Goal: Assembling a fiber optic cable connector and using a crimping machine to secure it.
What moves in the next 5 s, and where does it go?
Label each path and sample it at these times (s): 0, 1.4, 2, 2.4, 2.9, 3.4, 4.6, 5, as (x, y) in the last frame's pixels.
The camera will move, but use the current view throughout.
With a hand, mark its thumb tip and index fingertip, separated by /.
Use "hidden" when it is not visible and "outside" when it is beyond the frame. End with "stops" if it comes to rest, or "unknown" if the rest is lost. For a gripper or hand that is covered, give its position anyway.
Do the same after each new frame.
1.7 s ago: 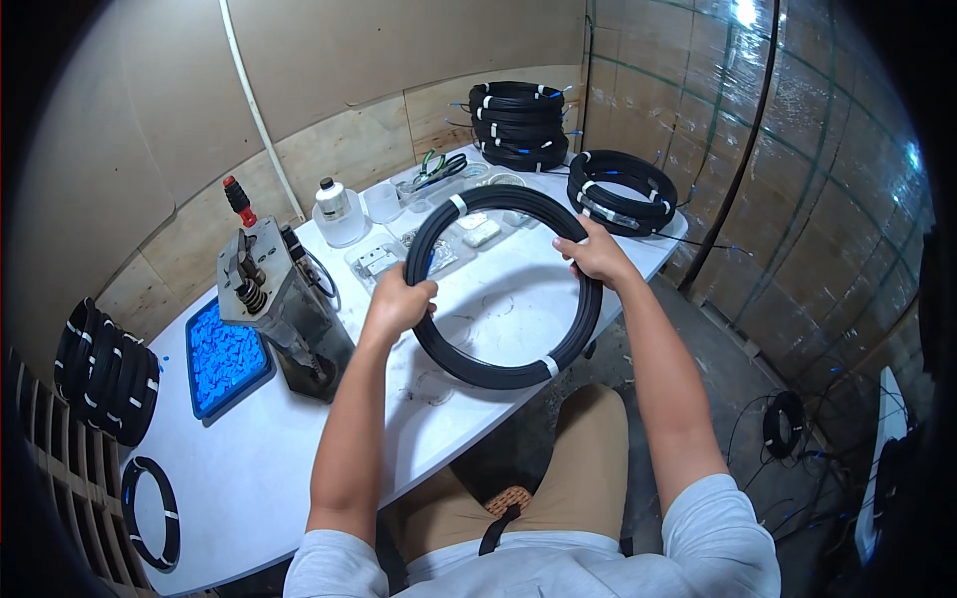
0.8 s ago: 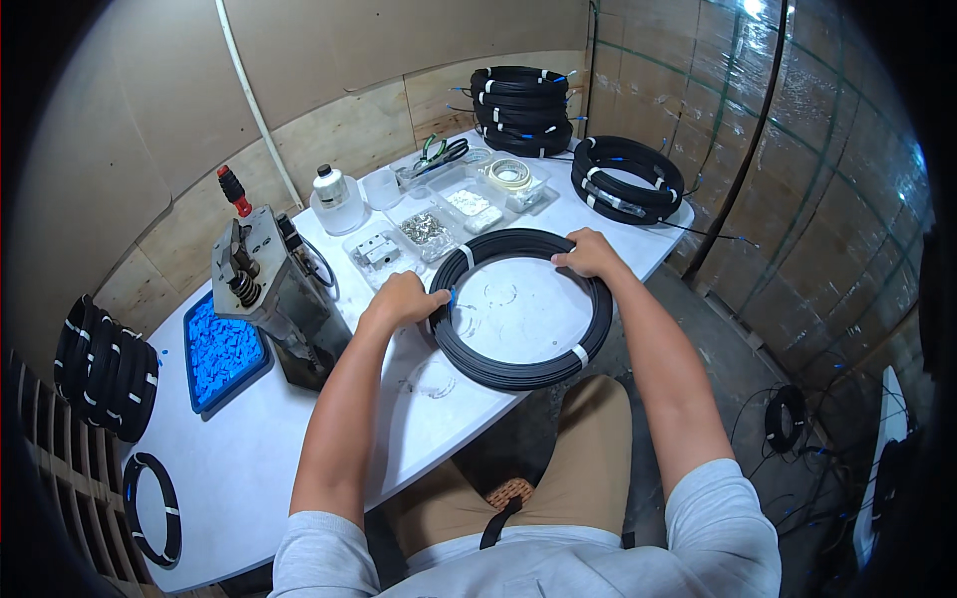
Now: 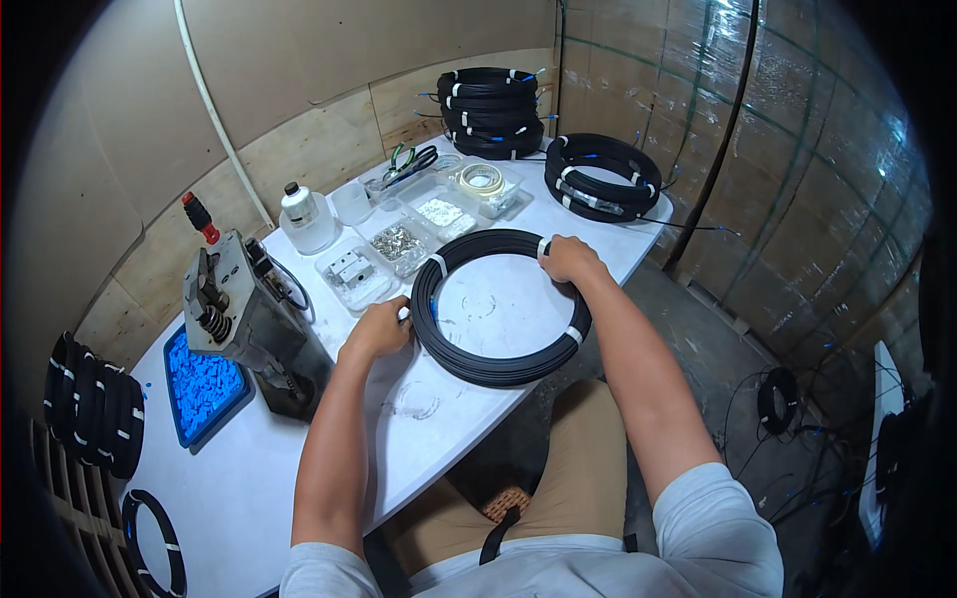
coiled black fiber optic cable with connector: (501, 306) (482, 321) (438, 342) stops
left hand: (408, 322)/(412, 307) (345, 381)/(349, 374) (297, 401)/(297, 396) stops
right hand: (542, 260)/(556, 253) (376, 371)/(379, 366) (321, 387)/(324, 379) (319, 384)/(320, 376) (320, 379)/(319, 372) stops

